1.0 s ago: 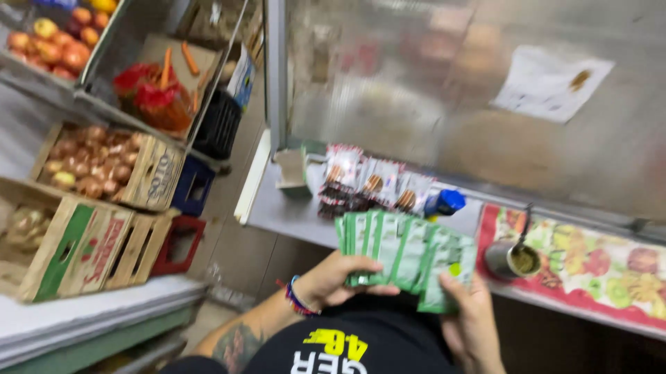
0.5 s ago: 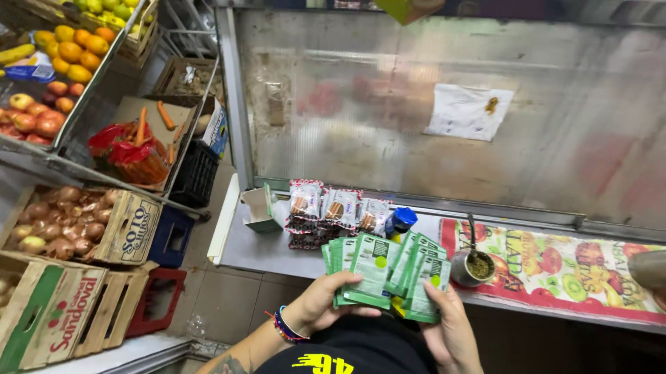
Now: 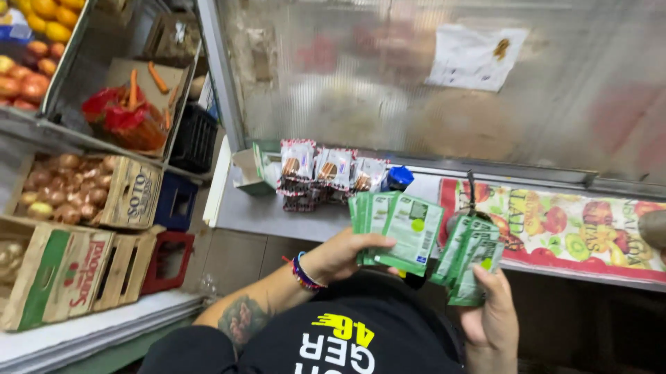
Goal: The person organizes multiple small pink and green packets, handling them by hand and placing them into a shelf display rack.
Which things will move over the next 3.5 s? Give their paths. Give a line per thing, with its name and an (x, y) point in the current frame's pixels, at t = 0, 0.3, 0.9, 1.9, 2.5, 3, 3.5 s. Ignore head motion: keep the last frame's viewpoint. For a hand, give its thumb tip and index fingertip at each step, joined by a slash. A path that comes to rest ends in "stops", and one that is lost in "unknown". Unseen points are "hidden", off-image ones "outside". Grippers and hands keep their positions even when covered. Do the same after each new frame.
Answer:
bunch of green packets: (418, 241) (419, 244) (384, 241) (360, 238) (355, 236) stops
left hand: (392, 244)/(408, 231) (388, 244)/(405, 234) (370, 253)/(381, 231) (335, 238)/(356, 229) (329, 232)/(351, 227) (327, 230)/(350, 232) (327, 225)/(348, 226)
right hand: (472, 267)/(470, 240) (466, 266)/(461, 241) (414, 258)/(415, 236) (403, 254)/(400, 227) (380, 254)/(384, 228) (390, 246)/(388, 222) (378, 252)/(380, 228)

